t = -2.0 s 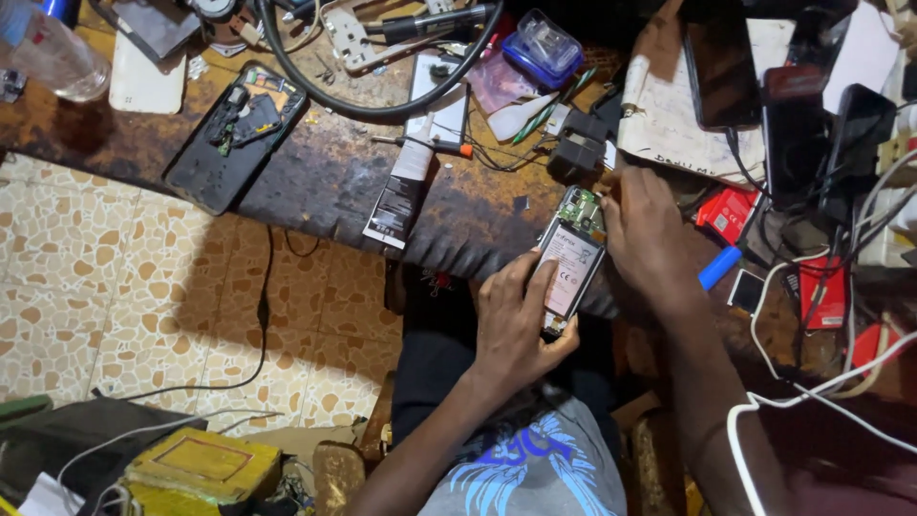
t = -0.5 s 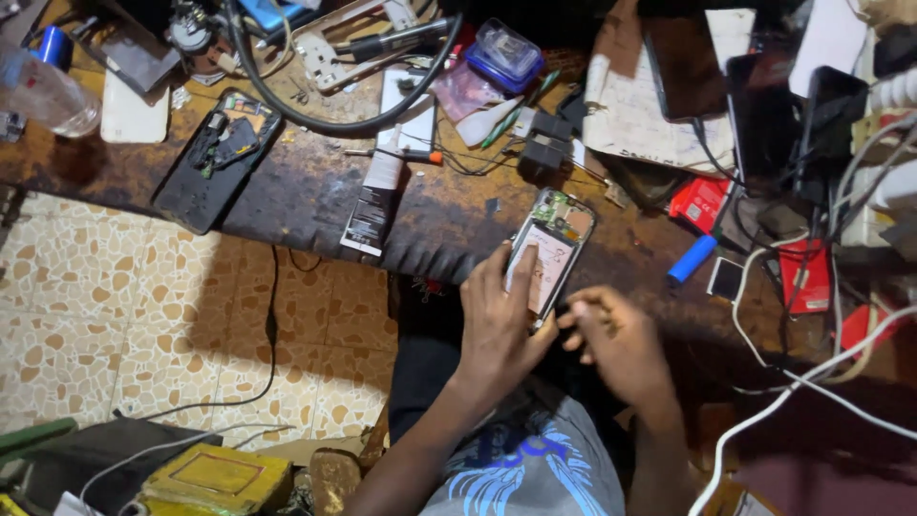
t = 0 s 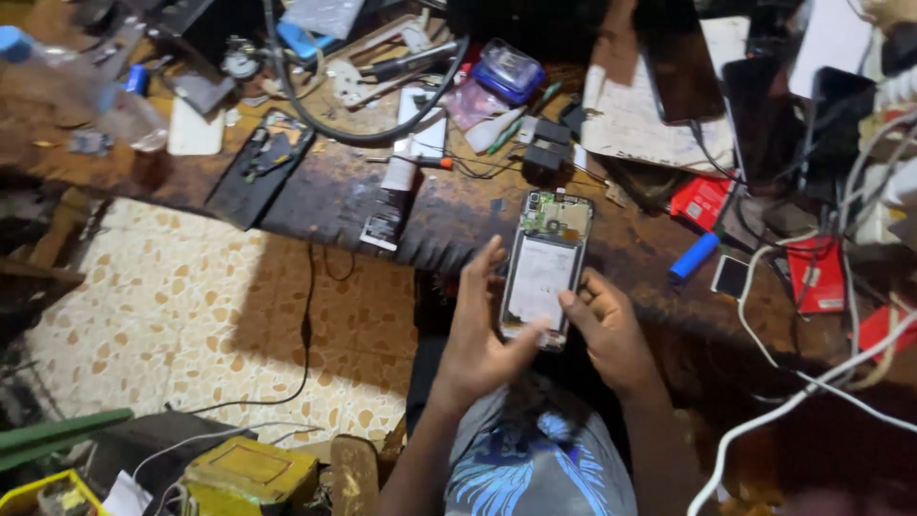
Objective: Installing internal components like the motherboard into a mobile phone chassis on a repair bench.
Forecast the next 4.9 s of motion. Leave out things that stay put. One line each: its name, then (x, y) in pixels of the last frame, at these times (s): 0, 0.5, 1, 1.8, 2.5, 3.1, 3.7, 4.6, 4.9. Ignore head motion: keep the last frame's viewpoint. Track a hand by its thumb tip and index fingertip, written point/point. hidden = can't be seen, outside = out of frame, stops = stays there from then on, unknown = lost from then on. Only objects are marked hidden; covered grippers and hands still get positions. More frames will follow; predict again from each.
open phone chassis with Infinix battery: (545, 269) (468, 300) (440, 317) (531, 331) (566, 376) (569, 387) (570, 386) (575, 388) (577, 390)
small green motherboard: (556, 219) (453, 249) (423, 266) (527, 272) (577, 315) (579, 328) (580, 326) (585, 331) (585, 336)
black screwdriver with orange cap: (424, 162) (424, 162) (437, 166) (667, 268) (697, 262) (747, 326) (729, 332) (754, 383) (742, 390)
left hand: (548, 326)/(497, 237) (413, 255)/(488, 248) (389, 272)/(449, 254) (482, 273)/(555, 264) (526, 303)/(618, 322) (526, 314)/(620, 341) (527, 318)/(617, 339) (531, 321)/(620, 348) (532, 333)/(608, 340)
right hand: (555, 287)/(547, 286) (513, 220)/(513, 231) (443, 176)/(450, 166) (659, 271)/(650, 258) (679, 279)/(633, 282) (713, 337)/(676, 313) (692, 341)/(661, 320) (720, 386)/(692, 345) (709, 397)/(675, 358)

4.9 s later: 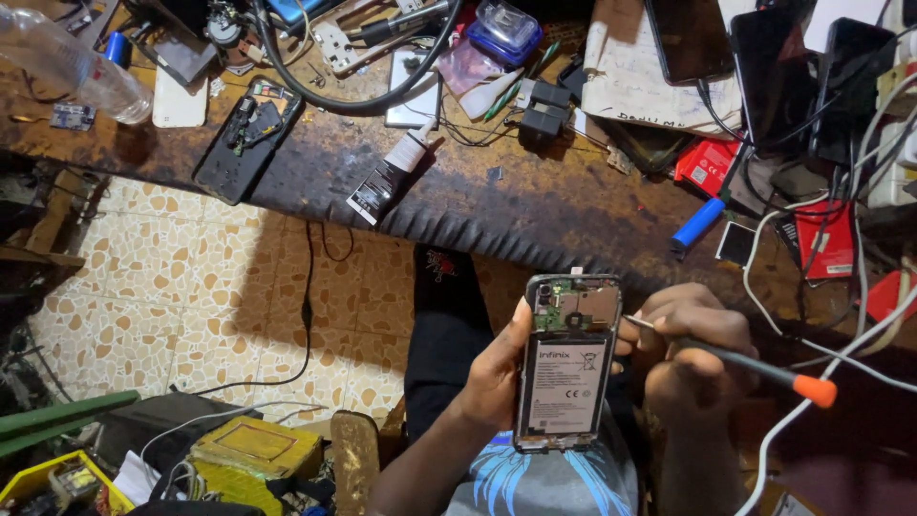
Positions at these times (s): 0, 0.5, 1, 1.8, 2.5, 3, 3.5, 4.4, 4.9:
open phone chassis with Infinix battery: (567, 363) (571, 361) (576, 360) (584, 355) (587, 366) (579, 369) (581, 366) (583, 360) (583, 352)
black screwdriver with orange cap: (735, 358) (695, 351) (739, 324) (730, 322) (768, 332) (746, 319) (736, 278) (719, 362) (705, 346)
left hand: (521, 305)/(600, 312) (531, 313)/(610, 318) (532, 304)/(606, 323) (543, 312)/(602, 299) (535, 312)/(623, 318) (532, 304)/(617, 316) (543, 306)/(600, 303) (538, 310)/(619, 310) (542, 313)/(617, 298)
right hand: (700, 365)/(667, 327) (656, 346)/(632, 326) (725, 331)/(673, 317) (710, 328)/(673, 320) (757, 338)/(709, 308) (721, 325)/(676, 307) (753, 283)/(685, 283) (682, 354)/(660, 327) (676, 340)/(648, 319)

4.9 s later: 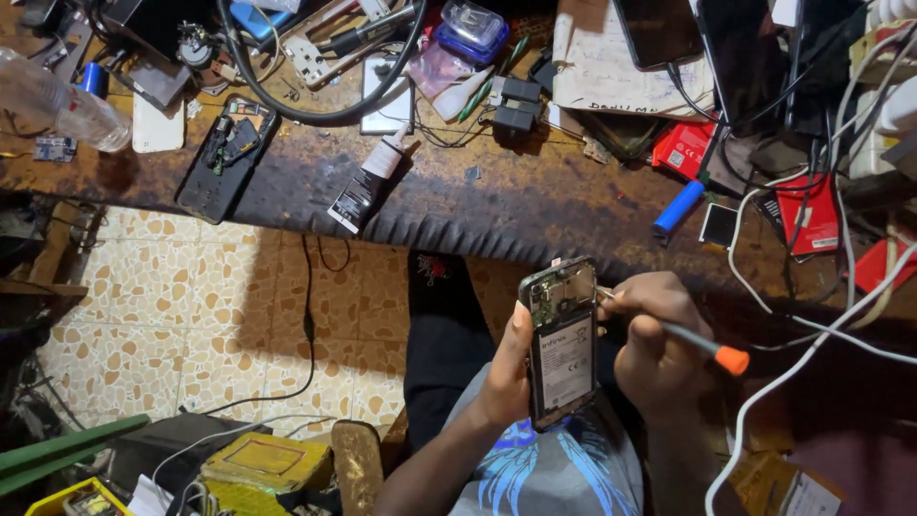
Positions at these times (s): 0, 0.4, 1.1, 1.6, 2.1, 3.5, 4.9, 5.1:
open phone chassis with Infinix battery: (562, 344) (568, 345) (565, 351) (562, 355) (566, 354) (568, 364) (565, 351) (564, 350)
black screwdriver with orange cap: (676, 330) (689, 348) (680, 350) (677, 380) (694, 376) (658, 406) (631, 320) (605, 320)
left hand: (518, 308)/(593, 287) (531, 323)/(593, 281) (511, 294)/(599, 290) (505, 292)/(610, 295) (513, 293)/(608, 299) (514, 309)/(615, 309) (554, 311)/(593, 282) (554, 310)/(574, 265)
right hand: (645, 325)/(622, 306) (656, 344)/(633, 307) (648, 347)/(626, 322) (642, 365)/(630, 343) (667, 380)/(644, 343) (626, 401)/(614, 356) (607, 299)/(600, 272) (593, 283)/(592, 266)

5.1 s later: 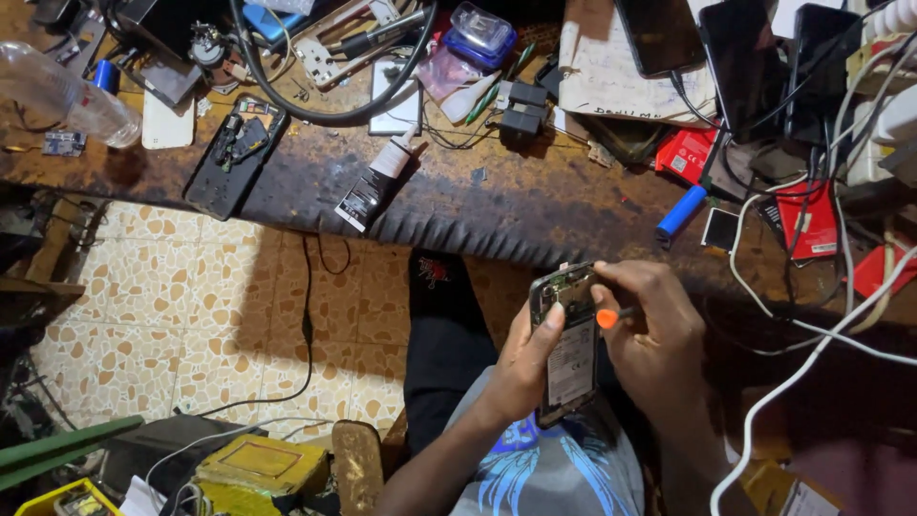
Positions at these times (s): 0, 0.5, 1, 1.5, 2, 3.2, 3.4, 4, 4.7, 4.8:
open phone chassis with Infinix battery: (567, 347) (561, 346) (505, 337) (323, 106) (320, 73) stops
small green motherboard: (569, 298) (563, 299) (588, 245) (536, 204) (534, 203) (542, 198) (542, 201) (540, 199) (533, 212) (532, 213)
black screwdriver with orange cap: (609, 317) (630, 284) (667, 235) (580, 191) (584, 198) (592, 199) (588, 206) (594, 180) (603, 170) (603, 170)
left hand: (558, 308)/(578, 264) (555, 308)/(573, 268) (467, 280)/(531, 276) (284, 37)/(325, 70) (301, 16)/(304, 29) (558, 218)/(542, 168) (554, 213)/(539, 179) (545, 216)/(539, 180) (541, 232)/(532, 191) (540, 233)/(530, 192)
right hand: (597, 281)/(596, 264) (596, 283)/(601, 283) (616, 238)/(617, 235) (558, 191)/(559, 182) (558, 198)/(558, 183) (588, 208)/(597, 179) (602, 208)/(604, 190) (600, 193)/(603, 175) (583, 221)/(579, 214) (588, 219)/(584, 211)

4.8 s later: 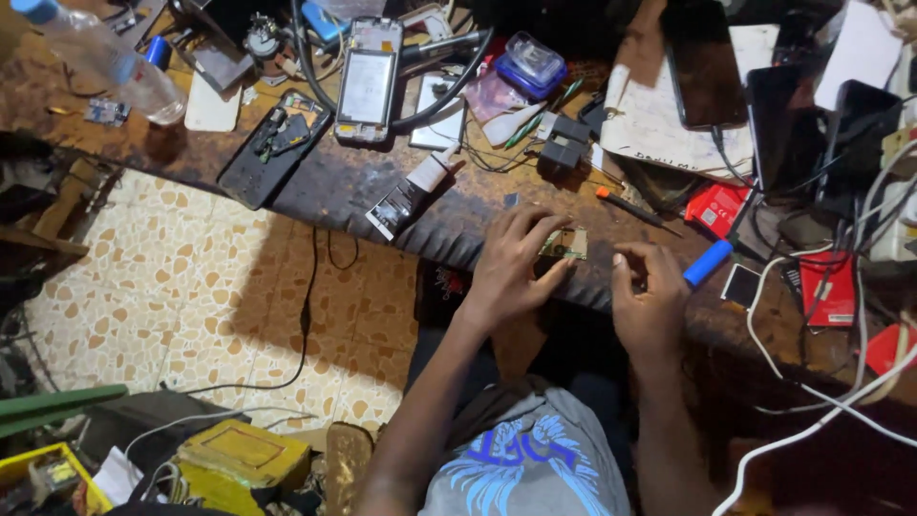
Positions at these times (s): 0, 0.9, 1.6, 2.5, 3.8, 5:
left hand: (571, 264)/(568, 223) (573, 257)/(572, 220) (573, 246)/(572, 204) (571, 247)/(571, 202) (566, 252)/(563, 205) (564, 247)/(563, 200)
right hand: (620, 257)/(618, 249) (607, 232)/(612, 226) (595, 224)/(589, 219) (593, 220)/(591, 220) (581, 229)/(583, 223) (580, 229)/(583, 221)

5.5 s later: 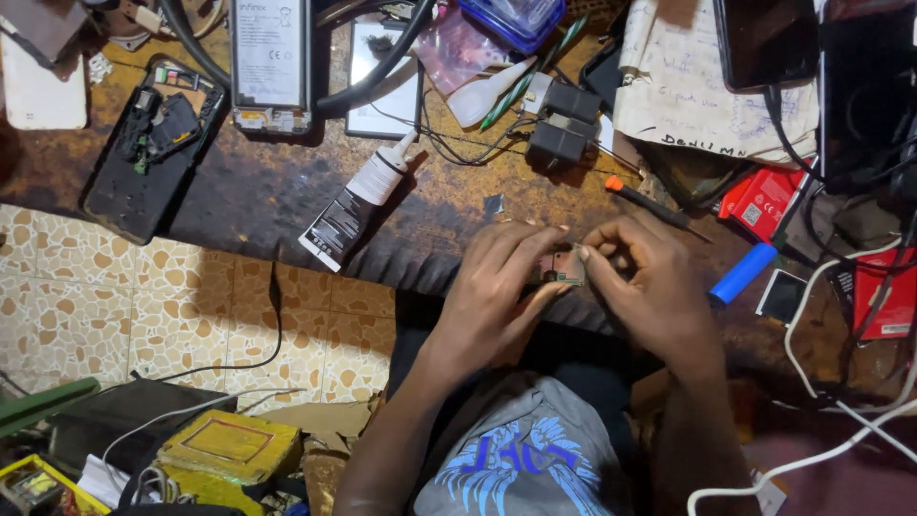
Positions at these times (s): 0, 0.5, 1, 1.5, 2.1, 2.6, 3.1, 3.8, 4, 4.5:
small green motherboard: (562, 267) (562, 266) (561, 258) (560, 257) (560, 257) (562, 259) (560, 258) (550, 252) stops
left hand: (564, 284)/(562, 229) (566, 282)/(567, 232) (584, 299)/(568, 267) (579, 283)/(562, 266) (577, 279)/(564, 264) (580, 280)/(563, 266) (580, 284)/(565, 268) (568, 289)/(561, 275) (587, 312)/(587, 305) (610, 323)/(608, 326)
right hand: (583, 251)/(587, 244) (587, 251)/(591, 247) (582, 253)/(591, 250) (587, 248)/(589, 242) (590, 249)/(587, 238) (589, 245)/(590, 240) (588, 247)/(588, 241) (618, 271)/(612, 270) (601, 291)/(594, 292) (613, 318)/(613, 315)

